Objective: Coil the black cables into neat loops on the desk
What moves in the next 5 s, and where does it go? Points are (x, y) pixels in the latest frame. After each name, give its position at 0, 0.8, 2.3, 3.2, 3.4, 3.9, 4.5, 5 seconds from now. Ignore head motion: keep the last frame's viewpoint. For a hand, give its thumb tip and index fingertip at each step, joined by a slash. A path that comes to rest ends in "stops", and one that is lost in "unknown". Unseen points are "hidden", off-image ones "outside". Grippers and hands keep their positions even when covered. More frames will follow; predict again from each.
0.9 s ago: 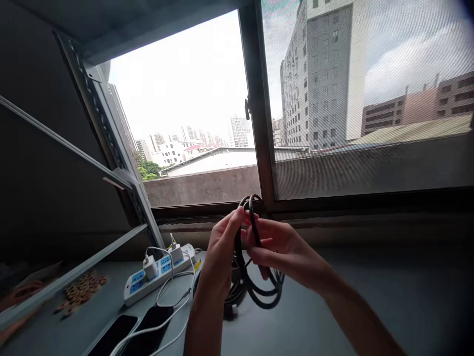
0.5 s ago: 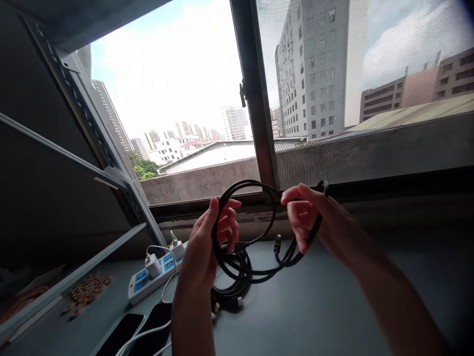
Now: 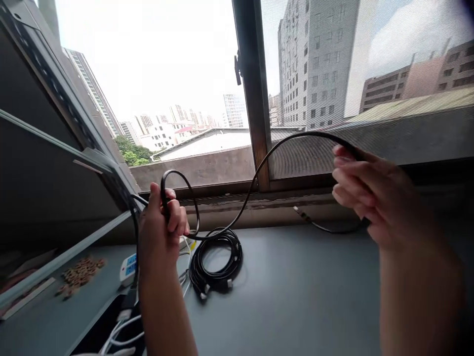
black HDMI cable: (248, 193) (248, 215) (259, 247) (245, 225) (247, 223) (266, 197) (267, 204) (294, 183)
left hand: (157, 184)/(175, 199) (201, 182)/(202, 224) (240, 191)/(248, 244) (224, 185)/(222, 220) (223, 185)/(216, 227) (238, 185)/(239, 210) (239, 190)/(237, 212) (278, 200)/(290, 214)
right hand: (332, 162)/(331, 162) (286, 179)/(270, 166) (241, 244)/(241, 239) (247, 204)/(248, 193) (246, 204)/(259, 226) (273, 193)/(313, 232) (271, 202)/(328, 233) (301, 196)/(344, 225)

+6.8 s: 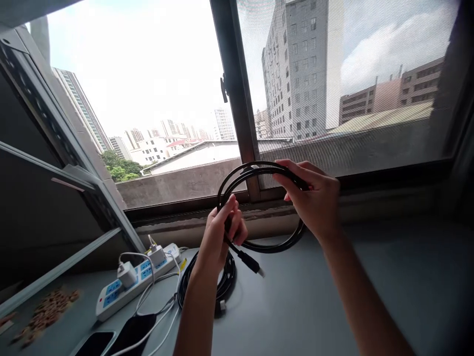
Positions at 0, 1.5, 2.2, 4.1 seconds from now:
black HDMI cable: (263, 206) (266, 232) (269, 224) (284, 214)
left hand: (238, 195)/(236, 216) (239, 200)/(236, 233) (239, 192)/(242, 212) (249, 217)/(248, 209)
right hand: (277, 175)/(275, 162) (260, 198)/(257, 188) (264, 193)/(260, 189) (278, 188)/(291, 172)

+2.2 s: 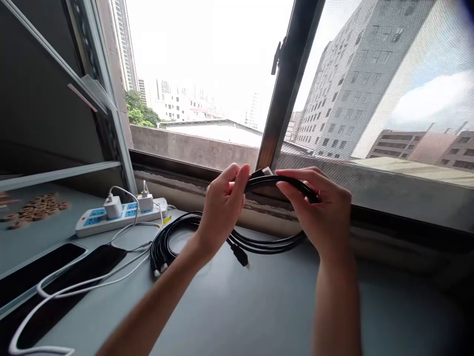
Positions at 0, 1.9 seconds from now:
black HDMI cable: (270, 216) (288, 212)
left hand: (253, 169)/(246, 192) (249, 201)/(249, 193)
right hand: (277, 182)/(275, 176) (298, 183)/(319, 171)

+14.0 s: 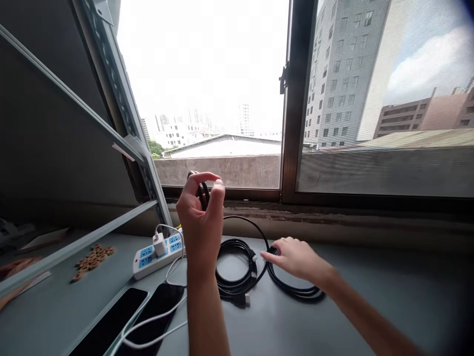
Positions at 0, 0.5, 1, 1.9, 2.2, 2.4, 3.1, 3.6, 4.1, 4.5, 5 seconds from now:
black HDMI cable: hidden (228, 197) (287, 214) (321, 210) (321, 236) (321, 226) (294, 211) (286, 211) (296, 195) (283, 221) (319, 252)
right hand: (265, 253)/(278, 261) (296, 225)/(278, 214) (383, 180)/(351, 171) (312, 252)/(298, 225) (327, 223)/(311, 215) (303, 246)/(298, 244) (313, 225)/(301, 227) (326, 196)/(329, 210) unknown

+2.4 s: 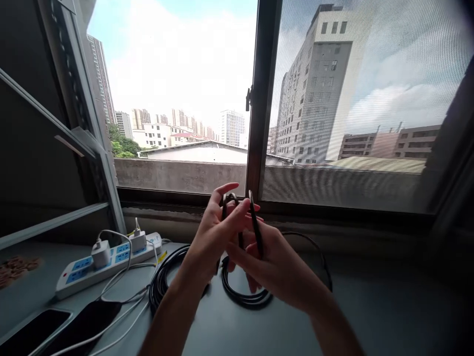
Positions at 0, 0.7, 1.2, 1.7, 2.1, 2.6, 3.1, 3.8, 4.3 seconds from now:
black HDMI cable: (246, 232) (232, 219) (227, 218) (235, 204) (218, 228) (233, 256) (231, 256) (252, 257) (239, 238)
left hand: (253, 198)/(239, 184) (239, 194)/(229, 179) (201, 182)/(196, 174) (171, 178)/(180, 178) (166, 175)/(183, 176) (185, 187)/(207, 183) (241, 215)/(238, 192) (243, 223)/(249, 192) (226, 203)/(213, 234)
right hand: (224, 251)/(225, 249) (249, 232)/(246, 234) (269, 206)/(272, 219) unknown

